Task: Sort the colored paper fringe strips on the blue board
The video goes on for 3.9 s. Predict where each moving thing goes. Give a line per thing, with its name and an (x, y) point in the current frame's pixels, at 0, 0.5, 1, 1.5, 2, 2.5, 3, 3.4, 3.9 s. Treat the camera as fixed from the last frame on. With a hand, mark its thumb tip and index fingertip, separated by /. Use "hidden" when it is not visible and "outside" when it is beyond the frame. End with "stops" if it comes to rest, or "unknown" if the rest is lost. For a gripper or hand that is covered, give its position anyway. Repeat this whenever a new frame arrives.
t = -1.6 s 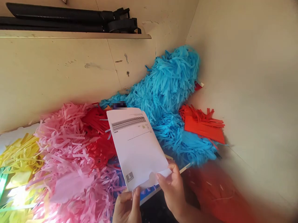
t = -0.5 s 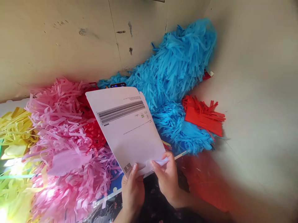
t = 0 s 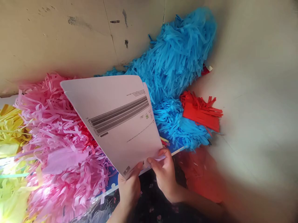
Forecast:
white printed pack of craft paper: (121, 121) (127, 124) (127, 118) (124, 126) (125, 130) (131, 127) (177, 119) (190, 157) (172, 184)
left hand: (140, 162)/(135, 157) (134, 166)/(138, 158) (134, 166)/(135, 157) (138, 167)/(136, 164) (135, 164)/(131, 160) (134, 163)/(124, 154) (156, 153)/(158, 160) (158, 160)/(152, 165) (155, 151)/(149, 163)
right hand: (150, 159)/(158, 155) (150, 157)/(158, 154) (149, 159)/(158, 155) (155, 160)/(161, 148) (157, 160)/(160, 144) (164, 154)/(165, 141) (171, 159)/(161, 148) (214, 202)/(212, 186) (170, 146)/(172, 154)

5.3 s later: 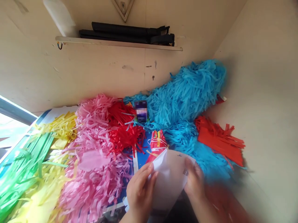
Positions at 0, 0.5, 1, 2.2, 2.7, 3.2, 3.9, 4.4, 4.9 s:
white printed pack of craft paper: (168, 181) (168, 183) (169, 186) (174, 185) (174, 188) (175, 187) (172, 190) (175, 192) (172, 192)
left hand: (153, 174)/(154, 168) (154, 175)/(157, 170) (155, 171)/(154, 172) (165, 189)/(159, 192) (168, 194)/(161, 198) (163, 182)/(163, 182) (153, 170)/(153, 165) (156, 166)/(155, 168) (161, 166)/(158, 169)
right hand: (187, 158)/(181, 157) (188, 160)/(182, 159) (186, 163)/(181, 163) (188, 165)/(179, 165) unknown

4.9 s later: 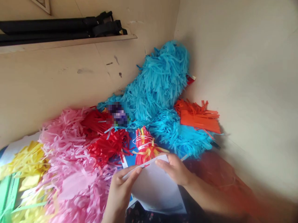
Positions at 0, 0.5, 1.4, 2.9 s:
left hand: (142, 167)/(142, 169) (135, 167)/(137, 163) (146, 169)/(148, 171) (142, 172)/(134, 170)

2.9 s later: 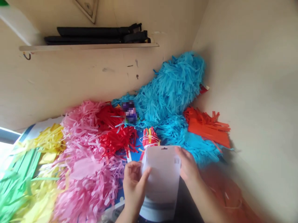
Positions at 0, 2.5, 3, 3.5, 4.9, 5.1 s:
white printed pack of craft paper: (161, 182) (142, 211) (140, 211) (143, 217) (152, 202) (164, 218)
right hand: (176, 147)/(172, 150) (174, 184)/(161, 181) (175, 184)/(165, 182) (176, 195)/(169, 195) (181, 179)/(174, 177) (177, 191)/(166, 190)

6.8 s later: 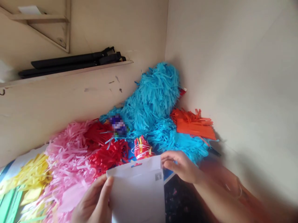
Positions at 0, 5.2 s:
white printed pack of craft paper: (137, 193) (135, 205)
left hand: (113, 178)/(111, 176) (119, 209)/(126, 190)
right hand: (162, 162)/(156, 161) (130, 183)/(128, 181)

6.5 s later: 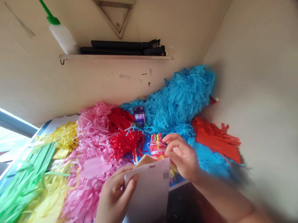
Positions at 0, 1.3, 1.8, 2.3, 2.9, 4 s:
white printed pack of craft paper: (149, 191) hidden (146, 168) (149, 167) (159, 165) (160, 184)
right hand: (166, 151)/(166, 153) (154, 163)/(156, 165) (151, 162)/(152, 158) (161, 187)/(163, 169) (148, 212)/(144, 180) (157, 161)/(159, 141)

